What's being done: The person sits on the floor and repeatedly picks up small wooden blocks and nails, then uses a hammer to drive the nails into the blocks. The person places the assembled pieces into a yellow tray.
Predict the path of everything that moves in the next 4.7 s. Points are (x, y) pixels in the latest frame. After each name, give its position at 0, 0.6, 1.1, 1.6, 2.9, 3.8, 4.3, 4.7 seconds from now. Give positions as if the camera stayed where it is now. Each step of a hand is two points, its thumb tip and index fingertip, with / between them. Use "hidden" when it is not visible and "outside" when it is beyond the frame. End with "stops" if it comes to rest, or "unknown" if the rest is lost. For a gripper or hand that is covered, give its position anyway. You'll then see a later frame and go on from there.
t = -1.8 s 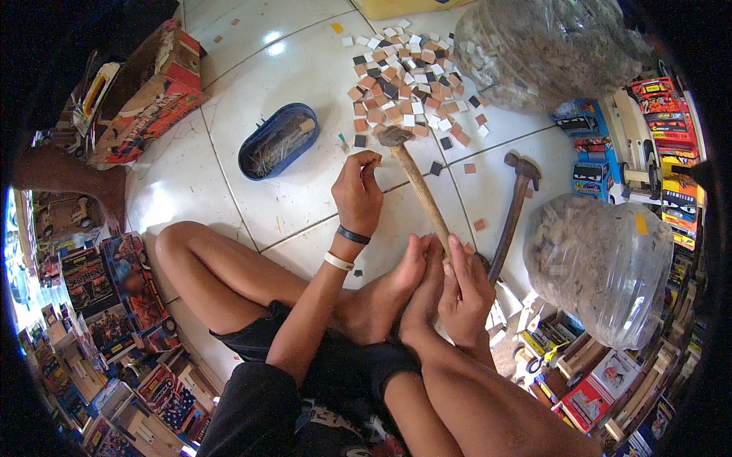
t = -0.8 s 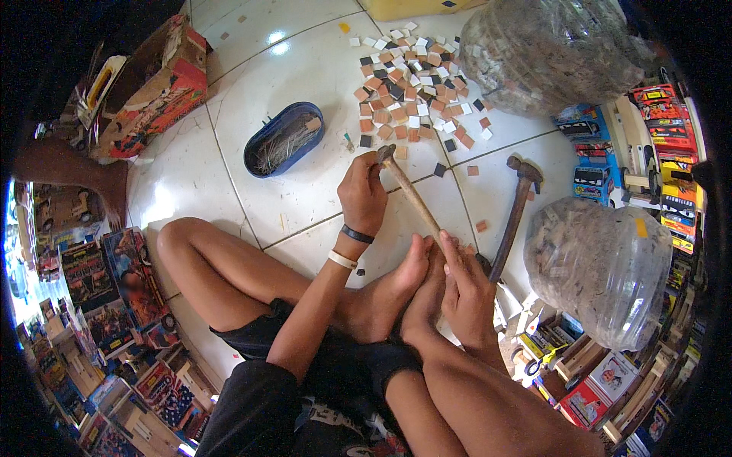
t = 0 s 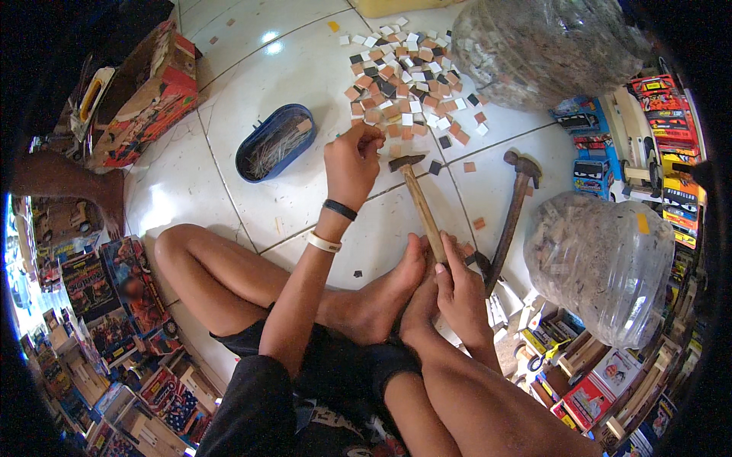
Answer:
small hammer with light wooden handle: (424, 213) (412, 171) (412, 171) (422, 200) (414, 191) stops
small square wooden block: (379, 146) (384, 176) (383, 173) (370, 150) (369, 151) (384, 209) (389, 216) (397, 222)
thin metal nail: hidden (382, 170) (382, 166) hidden (368, 145) (382, 193) (386, 206) (393, 213)
left hand: (374, 143)/(376, 136) (379, 161)/(378, 155) (375, 152)/(377, 150) (364, 145)/(367, 144) (364, 143)/(365, 139) (379, 181)/(369, 182) (379, 190)/(375, 184) (381, 195)/(382, 189)
right hand: (438, 269)/(443, 235) (386, 182)/(386, 192) (381, 180)/(383, 172) (421, 213)/(429, 206) (416, 220)/(425, 182) (384, 205)/(382, 226) (394, 214)/(388, 234) (408, 211)/(406, 242)

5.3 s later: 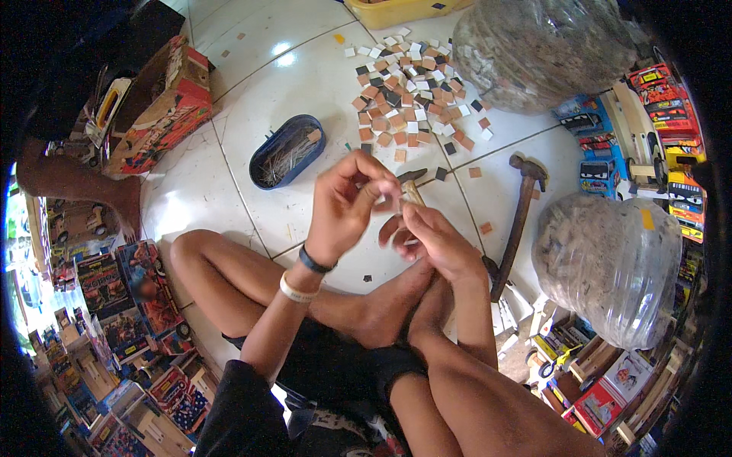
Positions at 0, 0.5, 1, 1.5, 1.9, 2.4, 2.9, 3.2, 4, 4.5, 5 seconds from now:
small hammer with light wooden handle: (414, 194) (423, 215) (432, 203) (409, 201) (411, 197) (410, 200) (422, 205) (436, 248) (445, 274) stops
yellow plastic tray: (403, 10) (403, 10) (403, 10) (403, 10) (403, 10) (403, 10) (403, 10) (403, 10) (403, 10) (403, 10) outside
small square wooden block: (397, 202) (391, 184) (387, 172) hidden hidden hidden hidden (393, 21) hidden hidden hidden
small square brown wooden block: (486, 228) (486, 228) (486, 228) (486, 228) (486, 228) (486, 228) (486, 228) (486, 228) (493, 239) (497, 245) (483, 232)
left hand: (387, 181)/(384, 180) (377, 171)/(379, 171) (376, 170)/(381, 168) (376, 165)/(376, 165) (377, 165)/(378, 167) (377, 168)/(380, 167) (381, 169)/(386, 164) (387, 25)/(389, 19) (351, 88)/(352, 82) (394, 49)/(396, 48) (386, 25)/(389, 10)
right hand: (401, 209)/(387, 224) (434, 235)/(442, 239) (437, 232)/(445, 229) (429, 239)/(424, 202) (426, 240)/(423, 199) (431, 241)/(425, 204) (432, 245)/(433, 208) (439, 273)/(446, 242) (484, 233)/(493, 217) (481, 244)/(491, 231) (470, 238)/(478, 223)

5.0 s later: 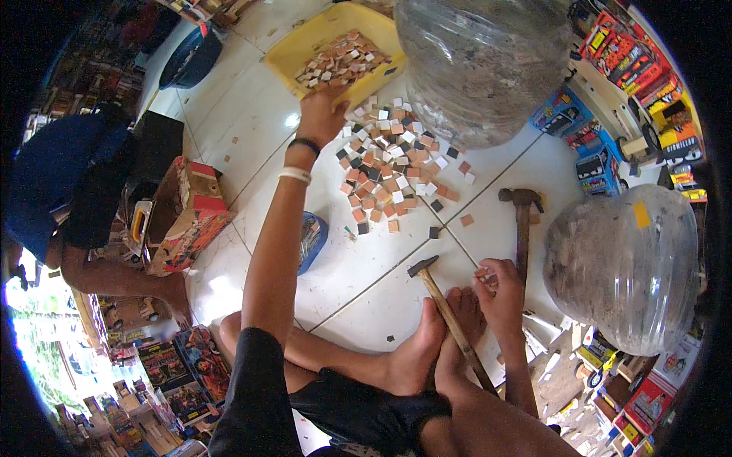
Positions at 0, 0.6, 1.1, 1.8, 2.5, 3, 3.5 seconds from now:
yellow plastic tray: (337, 55) (318, 82) (314, 106) stops
small square brown wooden block: (485, 275) (435, 267) (416, 257) (390, 224) (381, 244) (374, 260) (378, 260)
thin metal nail: hidden hidden hidden hidden (331, 235) (373, 255) (376, 256)
left hand: (349, 101)/(346, 85) (323, 129)/(331, 108) (309, 163)/(302, 139) (304, 232)/(303, 227) (319, 234)/(320, 226) (363, 252)/(366, 243) (373, 253)/(374, 253)
right hand: (478, 281)/(483, 265) (436, 275)/(437, 257) (418, 260)/(418, 248) (394, 227)/(394, 219) (382, 249)/(386, 231) (378, 264)/(383, 264) (383, 261)/(389, 265)

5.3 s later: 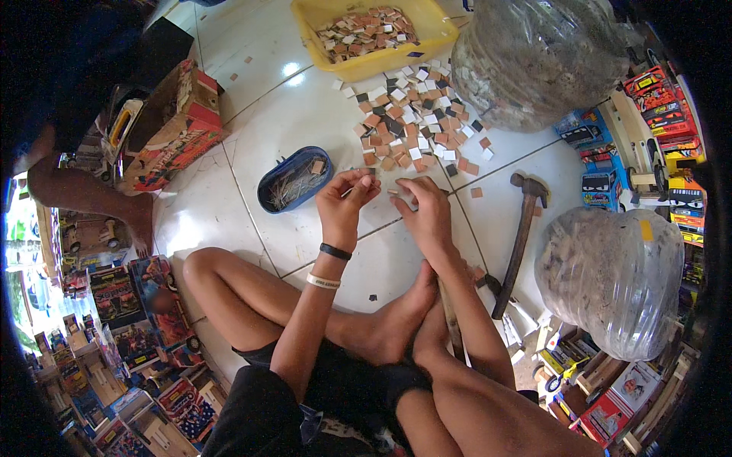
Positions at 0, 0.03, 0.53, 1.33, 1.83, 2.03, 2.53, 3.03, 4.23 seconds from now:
small hammer with light wooden handle: (450, 311) (450, 311) (450, 311) (450, 311) (450, 311) (450, 311) (447, 248) (406, 228) (421, 218)
small square brown wooden block: (395, 193) (395, 193) (393, 192) (392, 191) (395, 195) hidden hidden hidden (407, 228)
thin metal nail: (374, 178) (375, 178) (386, 186) (389, 188) hidden hidden hidden hidden (403, 222)
left hand: (368, 177)/(369, 172) (369, 176)/(370, 172) (379, 180)/(378, 176) (383, 184)/(383, 179) (386, 186)/(390, 180) (391, 187)/(390, 183) (389, 189)/(392, 183) (388, 190)/(391, 185) (394, 216)/(394, 209)
right hand: (395, 200)/(401, 184) (394, 199)/(400, 184) (396, 199)/(398, 189) (396, 196)/(398, 189) (400, 199)/(406, 180) (428, 233)/(444, 218) (453, 294)/(461, 271) (445, 273)/(445, 233) (407, 233)/(400, 244)

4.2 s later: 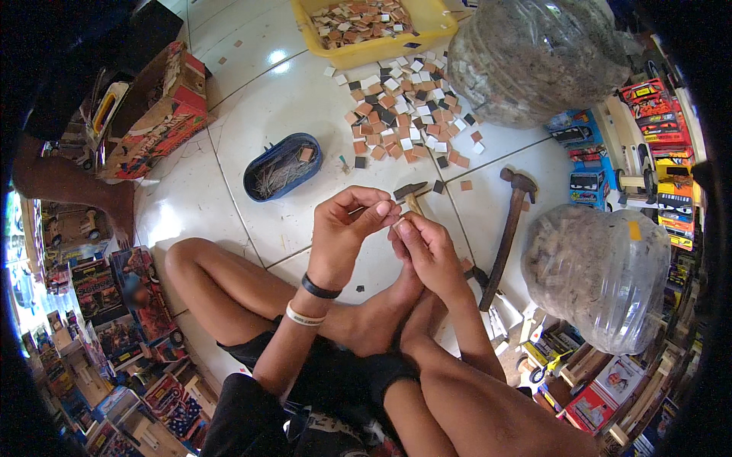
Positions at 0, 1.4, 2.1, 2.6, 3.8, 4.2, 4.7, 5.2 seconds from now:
small hammer with light wooden handle: (414, 206) (414, 206) (414, 206) (425, 228) (413, 215) (417, 217) (425, 223) (441, 255)
small square brown wooden block: (398, 218) (400, 236) (396, 227) (379, 194) hidden hidden (378, 194) hidden
thin metal nail: (395, 213) (395, 230) hidden hidden hidden hidden hidden hidden
left hand: (385, 206)/(385, 199) (376, 204)/(390, 215) (388, 208)/(395, 209) (370, 189)/(376, 185) (368, 192)/(373, 187) (367, 195)/(376, 186) (369, 195)/(376, 189) outside
right hand: (398, 224)/(390, 234) (409, 233)/(371, 228) (401, 222)/(380, 227) (427, 250)/(440, 242) (427, 255)/(422, 211) (426, 255)/(426, 216) (434, 259)/(436, 223) (437, 278)/(447, 247)

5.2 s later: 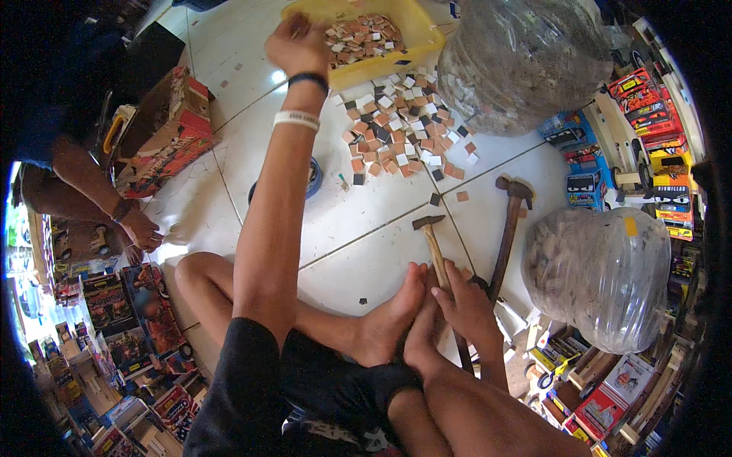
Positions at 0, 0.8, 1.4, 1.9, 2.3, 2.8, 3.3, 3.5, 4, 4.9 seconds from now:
small square wooden block: hidden (386, 165) (380, 198) (379, 197) (377, 202) (377, 202) (373, 208) (375, 209) (371, 208) (379, 196)
thin metal nail: hidden hidden (301, 185) (349, 186) (359, 187) (362, 199) (366, 201) (367, 204) (367, 203) (375, 191)
left hand: (315, 23)/(307, 17) (280, 182)/(279, 179) (296, 185)/(296, 175) (343, 183)/(345, 178) (350, 184)/(352, 180) (346, 187)/(356, 188) (353, 188)/(359, 191) (355, 191)/(359, 196) (361, 199)/(363, 195) (369, 188)/(369, 184)
right hand: (438, 288)/(447, 258) (390, 171)/(390, 155) (381, 200)/(385, 189) (382, 202)/(387, 186) (376, 206)/(379, 196) (377, 206)/(379, 202) (376, 211)/(379, 208) (378, 213)/(379, 211) (374, 213)/(378, 209) (381, 201)/(382, 193)

